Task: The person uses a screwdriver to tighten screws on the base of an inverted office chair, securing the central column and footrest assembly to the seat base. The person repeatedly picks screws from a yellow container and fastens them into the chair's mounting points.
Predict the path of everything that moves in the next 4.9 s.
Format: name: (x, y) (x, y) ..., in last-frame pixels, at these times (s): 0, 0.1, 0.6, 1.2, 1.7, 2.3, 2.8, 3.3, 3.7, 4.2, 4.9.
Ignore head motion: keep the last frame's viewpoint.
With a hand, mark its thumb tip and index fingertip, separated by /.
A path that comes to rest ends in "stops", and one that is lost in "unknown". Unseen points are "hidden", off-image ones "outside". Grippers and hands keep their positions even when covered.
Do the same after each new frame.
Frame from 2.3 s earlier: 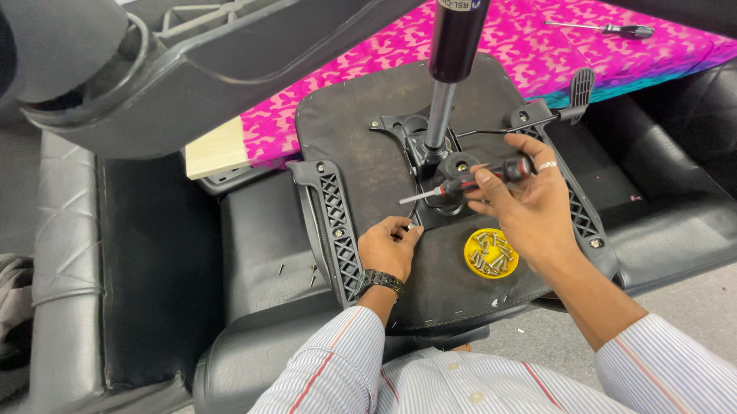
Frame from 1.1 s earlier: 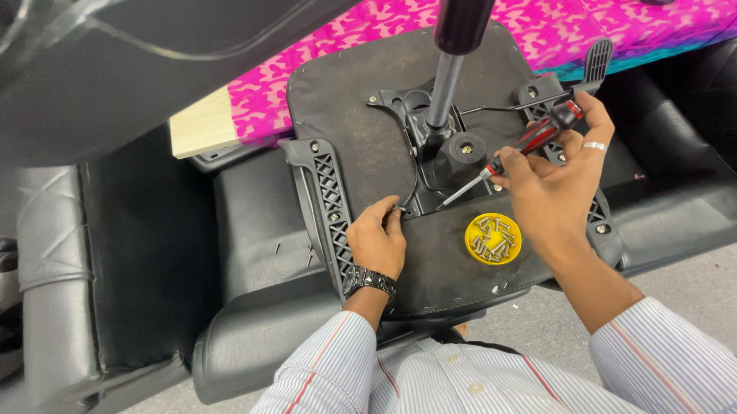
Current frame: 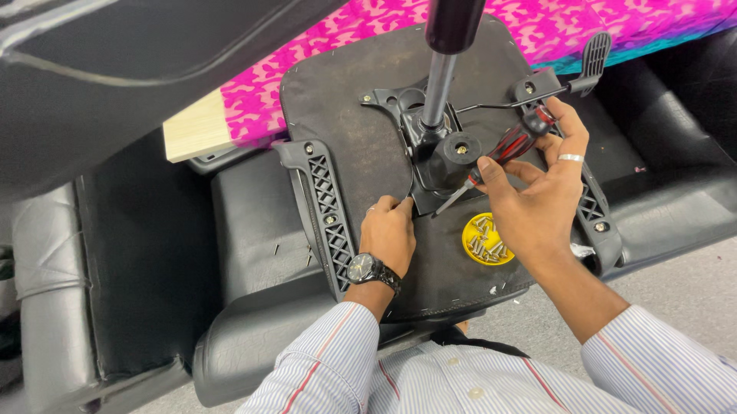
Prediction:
red and black screwdriver: (493, 160) (494, 157) (436, 157) (426, 159) (416, 157) stops
right hand: (486, 165)/(550, 103) (484, 157)/(552, 101) (425, 160)/(468, 104) (418, 160)/(455, 99) (408, 151)/(432, 94) (410, 156)/(416, 95) (408, 163)/(417, 103) (414, 157)/(431, 95) (411, 156)/(428, 96) (411, 166)/(423, 107) (412, 158)/(430, 96)

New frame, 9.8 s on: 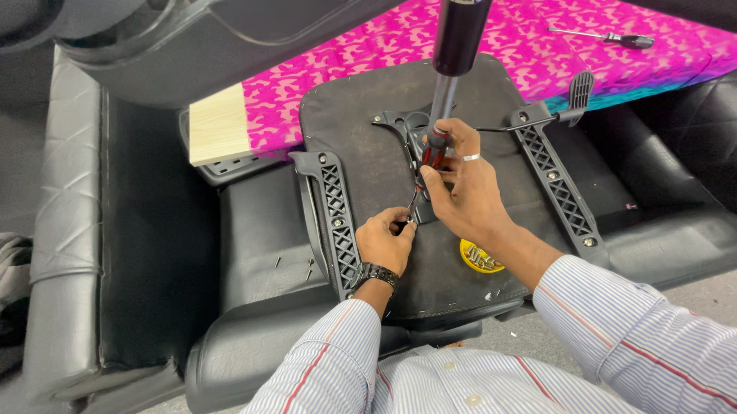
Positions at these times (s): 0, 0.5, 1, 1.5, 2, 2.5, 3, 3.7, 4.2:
red and black screwdriver: (427, 169) (425, 171) (460, 155) (466, 160) (479, 175) (478, 217) (465, 254) (475, 273) (464, 271)
small silver screw: (409, 222) (407, 221) (408, 217) (398, 197) (396, 237) (410, 239) (424, 241) hidden hidden
left hand: (412, 225)/(405, 212) (412, 223)/(406, 211) (412, 220)/(407, 209) (404, 202)/(393, 185) (386, 227)/(383, 224) (404, 219)/(405, 221) (410, 230)/(419, 237) (391, 238)/(394, 237) (387, 225)/(384, 216)
right hand: (424, 170)/(440, 121) (416, 174)/(438, 126) (456, 154)/(491, 107) (461, 159)/(497, 111) (478, 158)/(518, 111) (474, 202)/(481, 155) (453, 239)/(442, 209) (443, 250)/(442, 225) (435, 247)/(435, 223)

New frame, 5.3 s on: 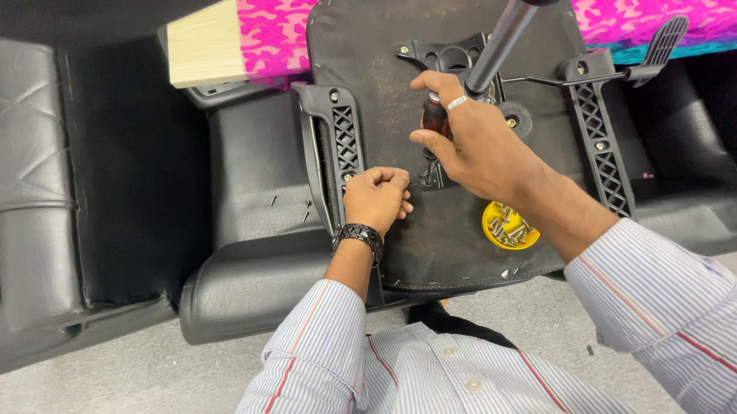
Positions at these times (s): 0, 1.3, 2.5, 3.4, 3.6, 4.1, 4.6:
red and black screwdriver: (432, 138) (460, 131) (458, 153) (484, 146) (468, 138) (465, 168) (469, 158)
right hand: (413, 133)/(416, 77) (454, 127)/(478, 82) (451, 156)/(476, 124) (482, 136)/(520, 107) (461, 131)/(486, 93) (455, 168)/(487, 140) (460, 161)/(485, 136)

